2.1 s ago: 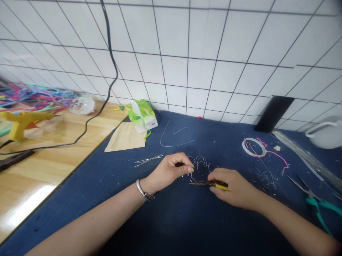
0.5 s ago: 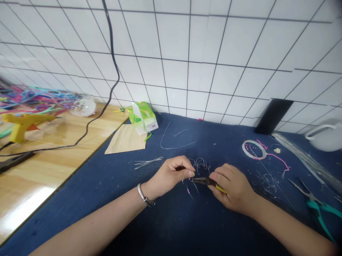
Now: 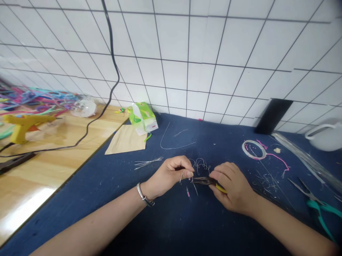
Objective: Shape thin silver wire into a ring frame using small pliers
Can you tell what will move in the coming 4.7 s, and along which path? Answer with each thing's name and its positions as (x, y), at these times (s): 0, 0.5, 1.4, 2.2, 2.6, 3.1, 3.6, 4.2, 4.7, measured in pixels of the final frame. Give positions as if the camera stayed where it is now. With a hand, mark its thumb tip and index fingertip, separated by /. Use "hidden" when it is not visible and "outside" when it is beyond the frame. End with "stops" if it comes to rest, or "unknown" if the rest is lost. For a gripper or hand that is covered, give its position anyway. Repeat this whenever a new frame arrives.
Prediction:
silver wire ring with pink beads: (188, 183) (189, 182) (184, 182) (186, 188) (187, 187) (187, 172) (189, 181) stops
left hand: (193, 173)/(192, 173) (193, 172)/(192, 172) (190, 169)/(191, 170) (194, 174)/(198, 177) (194, 172)/(195, 173) (191, 165)/(189, 165) (193, 169)/(190, 170) (193, 171)/(190, 172) (191, 169)/(188, 170)

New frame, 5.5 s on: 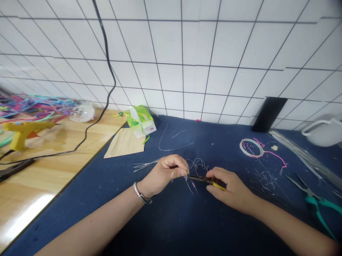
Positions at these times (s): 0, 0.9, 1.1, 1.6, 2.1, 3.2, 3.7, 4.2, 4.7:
small yellow-handled pliers: (208, 181) (207, 190) (207, 189) (208, 184) (208, 184) (204, 191) (203, 167) (204, 156) (205, 157)
silver wire ring with pink beads: (186, 181) (182, 195) (183, 193) (184, 182) (186, 183) (178, 195) (186, 168) (179, 153) (179, 158)
left hand: (187, 172)/(185, 171) (187, 177)/(185, 177) (188, 177)/(185, 176) (188, 176)/(188, 176) (189, 177)/(191, 177) (186, 167)/(183, 170) (188, 143)/(185, 146) (192, 133)/(188, 136) (194, 136)/(188, 138)
right hand: (211, 188)/(207, 183) (207, 196)/(206, 191) (208, 195)/(206, 189) (210, 189)/(208, 185) (211, 192)/(208, 185) (200, 203)/(201, 191) (197, 179)/(203, 165) (200, 167)/(205, 155) (200, 168)/(205, 157)

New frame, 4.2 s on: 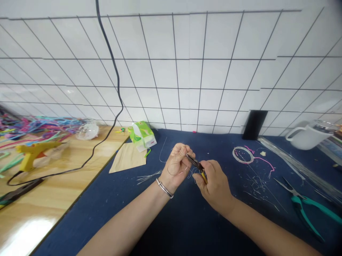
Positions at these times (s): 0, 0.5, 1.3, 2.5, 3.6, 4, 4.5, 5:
small yellow-handled pliers: (199, 166) (199, 166) (199, 168) (202, 166) (201, 173) stops
left hand: (188, 148)/(184, 150) (189, 150)/(184, 151) (189, 152)/(184, 153) (191, 152)/(186, 153) (189, 157)/(184, 158) stops
right hand: (196, 175)/(200, 165) (196, 176)/(200, 166) (197, 178)/(198, 169) (199, 174)/(202, 164) (198, 181)/(200, 173) (197, 181)/(200, 173) (198, 181)/(200, 173) (198, 183)/(197, 178)

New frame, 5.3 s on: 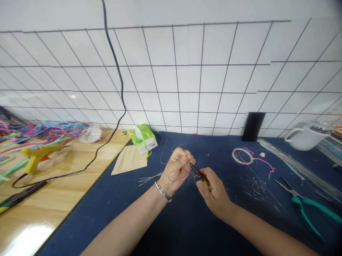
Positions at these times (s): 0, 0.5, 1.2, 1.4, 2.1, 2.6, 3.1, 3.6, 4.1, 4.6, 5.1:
small yellow-handled pliers: (200, 174) (201, 174) (200, 174) (200, 174) (200, 175) (202, 179) (201, 186) (204, 170) (202, 171) (202, 174) (203, 176)
silver wire ring with pink beads: (178, 169) (178, 169) (177, 169) (177, 169) (177, 171) (179, 175) (178, 162) (181, 169) (184, 170) (185, 172) (186, 173)
right hand: (198, 182)/(198, 178) (198, 182)/(198, 178) (198, 183)/(199, 178) (199, 183)/(199, 178) (199, 183)/(199, 178) (199, 187)/(200, 179) (201, 193)/(202, 183) (203, 176)/(202, 173) (202, 176)/(200, 176) (202, 180)/(200, 178) (201, 182)/(201, 178)

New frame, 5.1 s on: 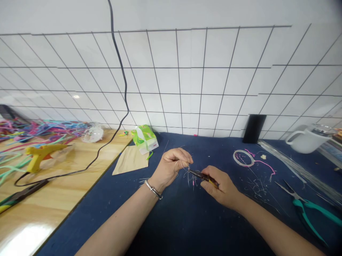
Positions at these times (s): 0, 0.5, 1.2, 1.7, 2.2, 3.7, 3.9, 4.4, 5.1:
small yellow-handled pliers: (205, 177) (207, 171) (211, 176) (211, 175) (212, 175) (209, 185) (209, 186) (209, 186) (210, 183)
silver wire ring with pink beads: (188, 174) (189, 172) (198, 173) (197, 172) (197, 172) (188, 179) (190, 185) (189, 181) (186, 178)
left hand: (189, 164)/(185, 162) (191, 166)/(191, 165) (196, 168)/(195, 168) (197, 169)/(198, 169) (197, 168)/(199, 168) (195, 175)/(189, 174) (195, 176)/(189, 174) (196, 177)/(188, 173) (197, 170)/(189, 171)
right hand: (203, 183)/(202, 179) (208, 176)/(208, 170) (213, 181)/(214, 176) (214, 179)/(215, 176) (214, 180)/(216, 178) (209, 194)/(208, 187) (209, 194)/(209, 188) (209, 194)/(209, 188) (210, 192)/(209, 184)

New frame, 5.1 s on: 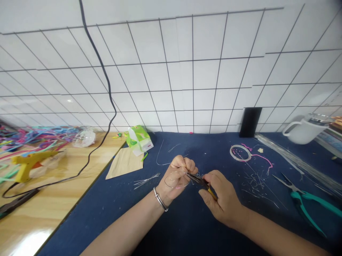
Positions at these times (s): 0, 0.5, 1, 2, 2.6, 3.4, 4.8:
right hand: (203, 192)/(202, 183) (200, 193)/(202, 182) (201, 190)/(202, 179) (203, 190)/(204, 179) (206, 188)/(207, 177) stops

